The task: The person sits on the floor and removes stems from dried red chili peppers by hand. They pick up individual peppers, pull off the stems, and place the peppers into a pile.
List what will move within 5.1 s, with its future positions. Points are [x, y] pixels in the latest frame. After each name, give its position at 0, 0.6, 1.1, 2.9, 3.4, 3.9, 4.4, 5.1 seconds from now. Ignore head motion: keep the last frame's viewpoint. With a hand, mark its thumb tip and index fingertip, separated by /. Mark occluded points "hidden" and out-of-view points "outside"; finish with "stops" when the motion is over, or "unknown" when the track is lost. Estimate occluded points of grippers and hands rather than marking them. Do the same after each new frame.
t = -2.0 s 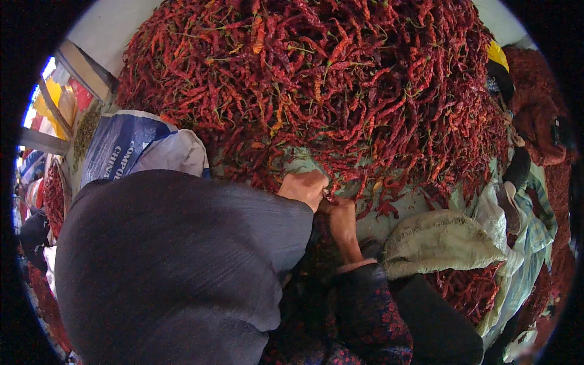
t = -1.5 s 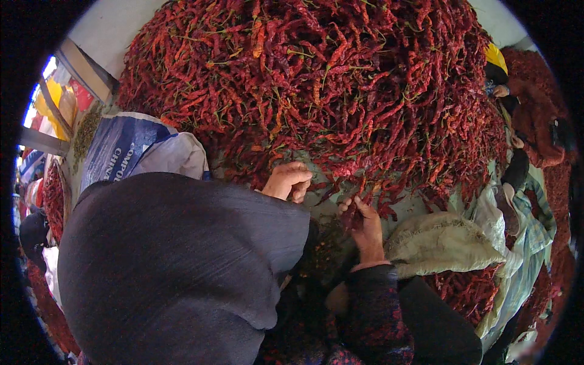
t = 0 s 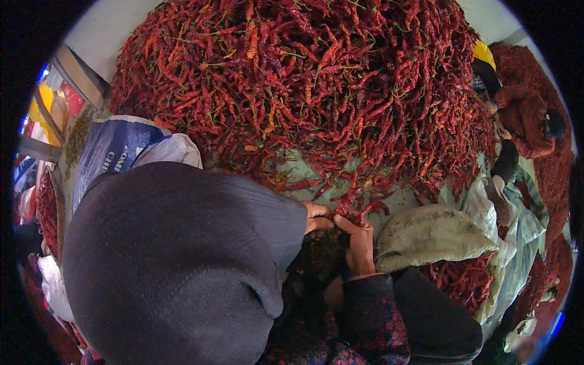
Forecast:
bunch of dried red chili peppers: [349, 214] [348, 216] [336, 220] [366, 191] [365, 196] [355, 197] [326, 202] [319, 211]
left hand: [330, 229]/[329, 223] [329, 229]/[327, 227] [321, 234]/[318, 232] [326, 254]/[338, 250] [341, 191]/[352, 187] [328, 193]/[334, 186] [307, 207]/[306, 202] [306, 227]/[306, 227]
right hand: [337, 219]/[340, 211] [335, 216]/[337, 211] [331, 220]/[330, 219] [367, 178]/[366, 175] [357, 191]/[356, 186] [347, 195]/[347, 193] [321, 213]/[321, 204] [310, 226]/[308, 215]

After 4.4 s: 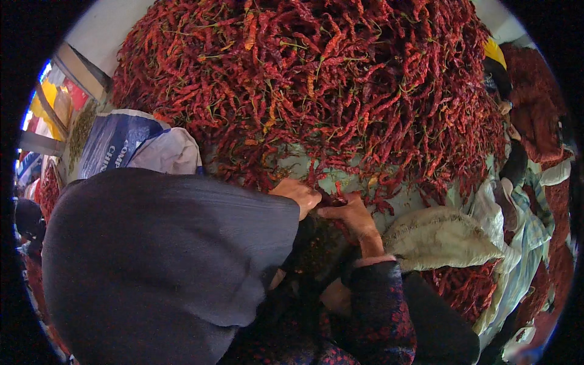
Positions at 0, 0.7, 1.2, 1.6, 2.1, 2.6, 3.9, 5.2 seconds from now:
bunch of dried red chili peppers: [332, 201] [323, 210] [320, 212] [347, 205] [399, 213] [379, 206] [371, 208] [351, 210]
left hand: [312, 205]/[312, 200] [308, 227]/[309, 226] [301, 228]/[301, 226] [301, 247]/[306, 246] [316, 270]/[331, 268] [325, 257]/[333, 255] [343, 191]/[345, 186] [339, 196]/[339, 194]
right hand: [326, 212]/[326, 203] [313, 226]/[312, 214] [309, 228]/[311, 219] [334, 213]/[331, 207] [404, 191]/[404, 189] [364, 208]/[375, 213] [360, 203]/[365, 194] [340, 206]/[342, 195]

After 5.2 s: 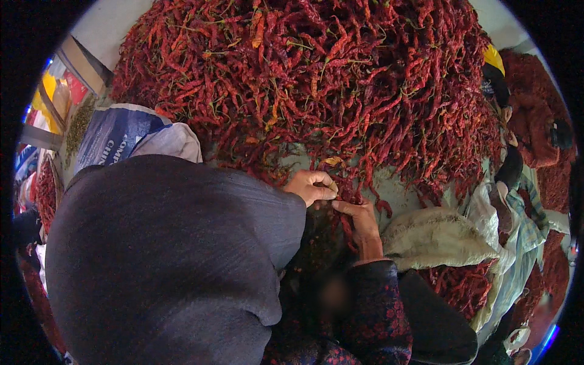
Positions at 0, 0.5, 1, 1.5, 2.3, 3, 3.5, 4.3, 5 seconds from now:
bunch of dried red chili peppers: [348, 208] [350, 208] [367, 210] [355, 209] [356, 196] [384, 184] [470, 177] [360, 205] [347, 222]
left hand: [336, 195]/[336, 193] [333, 188]/[333, 187] [321, 235]/[332, 227] [326, 200]/[345, 196] [327, 188]/[343, 178] [337, 171]/[350, 162] [346, 131]/[348, 129] [349, 194]/[348, 188] [332, 215]/[327, 218]
right hand: [337, 205]/[338, 194] [341, 202]/[345, 194] [360, 200]/[361, 192] [340, 203]/[341, 195] [349, 193]/[346, 182] [373, 175]/[365, 161] [453, 182]/[452, 153] [344, 207]/[347, 193] [331, 232]/[334, 222]

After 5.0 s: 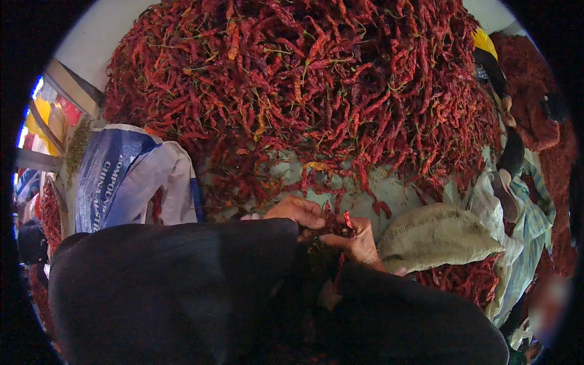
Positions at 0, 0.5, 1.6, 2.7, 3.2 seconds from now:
bunch of dried red chili peppers: [339, 228] [343, 238] [384, 186] [336, 216] [342, 222]
left hand: [323, 222]/[318, 225] [314, 241]/[317, 247] [322, 243]/[327, 244] [321, 230]/[320, 229] [322, 239]/[319, 237]
right hand: [323, 239]/[326, 229] [341, 240]/[343, 227] [382, 190]/[388, 182] [335, 228]/[331, 206] [337, 236]/[332, 223]

